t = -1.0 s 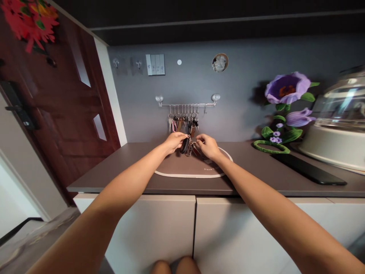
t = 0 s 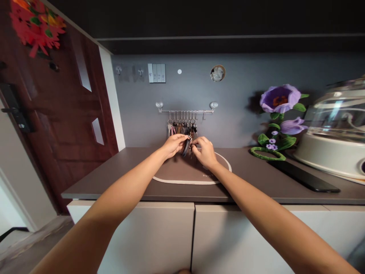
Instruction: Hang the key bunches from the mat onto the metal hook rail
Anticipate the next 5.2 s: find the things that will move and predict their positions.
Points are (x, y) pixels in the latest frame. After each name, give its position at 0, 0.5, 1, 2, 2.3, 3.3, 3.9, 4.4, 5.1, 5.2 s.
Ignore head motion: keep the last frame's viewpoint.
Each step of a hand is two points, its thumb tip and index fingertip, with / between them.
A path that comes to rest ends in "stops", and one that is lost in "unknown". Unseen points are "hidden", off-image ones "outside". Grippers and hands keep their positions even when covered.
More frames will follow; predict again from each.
key bunch with black fob: (188, 147) (186, 147) (189, 149) (197, 136) (200, 133) stops
left hand: (188, 137)/(188, 137) (188, 136)/(188, 137) (190, 139)/(189, 141) (188, 143)/(187, 148) (189, 145)/(188, 151) (189, 146)/(187, 150) (189, 148)/(188, 152) (189, 150)/(190, 151) (190, 155)/(191, 153) (190, 155)/(191, 154)

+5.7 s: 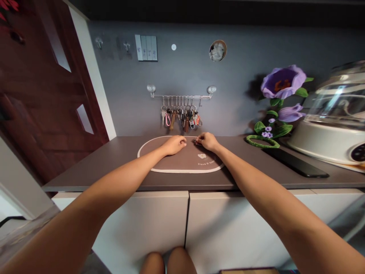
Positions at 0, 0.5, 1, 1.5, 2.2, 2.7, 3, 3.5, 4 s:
red key tag: (197, 142) (199, 135) (202, 126) (205, 109) (203, 109) (204, 112) stops
left hand: (185, 144)/(186, 143) (186, 143)/(187, 143) (186, 143)/(188, 143) (187, 144)/(188, 145) (187, 144)/(188, 146) (185, 146)/(185, 143) (184, 149)/(184, 137) (176, 150)/(154, 120) (171, 155)/(152, 123)

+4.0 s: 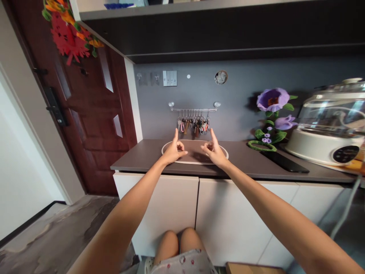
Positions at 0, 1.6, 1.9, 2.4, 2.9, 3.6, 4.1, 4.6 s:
key bunch with black fob: (203, 126) (202, 123) (202, 127) (201, 136) (201, 145) (207, 147) stops
red key tag: (208, 124) hidden hidden hidden (202, 136) hidden hidden hidden
keychain with pink loop: (182, 126) (188, 121) (190, 118) (185, 130) (179, 144) (176, 152) stops
small silver key bunch: (179, 124) hidden hidden hidden (178, 151) (172, 146) stops
keychain with brass gourd: (186, 128) (192, 125) (193, 121) (189, 134) (185, 146) (182, 150) stops
key bunch with brown strap: (197, 129) (196, 123) (197, 120) (193, 133) (189, 146) (191, 150) hidden hidden
left hand: (187, 151)/(175, 130) (187, 113)/(190, 115) (188, 109)/(187, 113) unknown
right hand: (204, 146)/(208, 132) (208, 118)/(204, 118) unknown

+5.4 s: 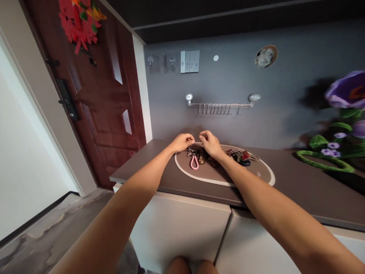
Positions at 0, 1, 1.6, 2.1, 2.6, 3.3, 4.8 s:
keychain with pink loop: (194, 162) (194, 161) (192, 152) (193, 143) (194, 139) (198, 145) (198, 125)
left hand: (194, 142)/(194, 143) (192, 152)/(193, 155) (190, 140)/(191, 143) (191, 136)/(192, 139) (185, 133)/(187, 136) (193, 132)/(192, 134) (188, 138)/(188, 142)
right hand: (200, 137)/(199, 136) (197, 145)/(195, 147) (195, 142)/(194, 141) (193, 144)/(195, 133) (197, 140)/(193, 139) (196, 136)/(197, 137) (201, 116)/(200, 116)

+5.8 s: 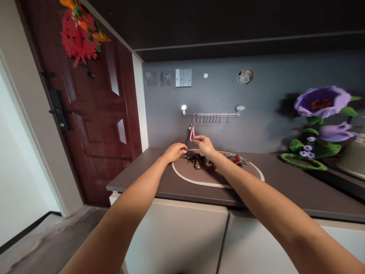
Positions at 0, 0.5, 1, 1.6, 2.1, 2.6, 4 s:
small silver key bunch: (188, 159) (187, 157) (187, 158) (187, 154) (188, 150) (189, 150) (197, 127)
left hand: (186, 151)/(188, 151) (186, 158)/(190, 157) (186, 156)/(187, 158) (186, 149)/(187, 150) (187, 144)/(186, 144) (189, 145)/(187, 145) (192, 153)/(193, 156)
right hand: (194, 141)/(192, 139) (193, 154)/(191, 153) (193, 154)/(190, 154) (192, 153)/(190, 153) (191, 147)/(190, 146) (191, 145)/(191, 147) (200, 122)/(199, 122)

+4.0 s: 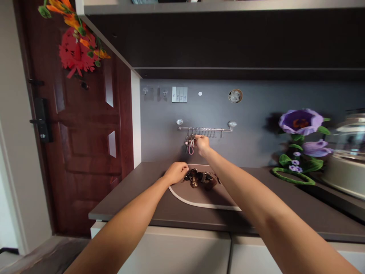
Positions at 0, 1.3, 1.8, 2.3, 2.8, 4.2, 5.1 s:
small dark key bunch: (188, 176) (188, 176) (188, 176) (188, 176) (187, 176) (190, 169) (200, 147)
left hand: (188, 169)/(188, 172) (186, 168)/(187, 171) (187, 171)/(187, 173) (186, 175)/(185, 177) (186, 169)/(185, 171) (187, 163)/(186, 165) (189, 170)/(191, 173)
right hand: (195, 136)/(195, 136) (196, 146)/(196, 144) (196, 160)/(194, 158) (192, 169)/(189, 169) (191, 170)/(189, 170) (191, 163)/(192, 164) (199, 142)/(199, 144)

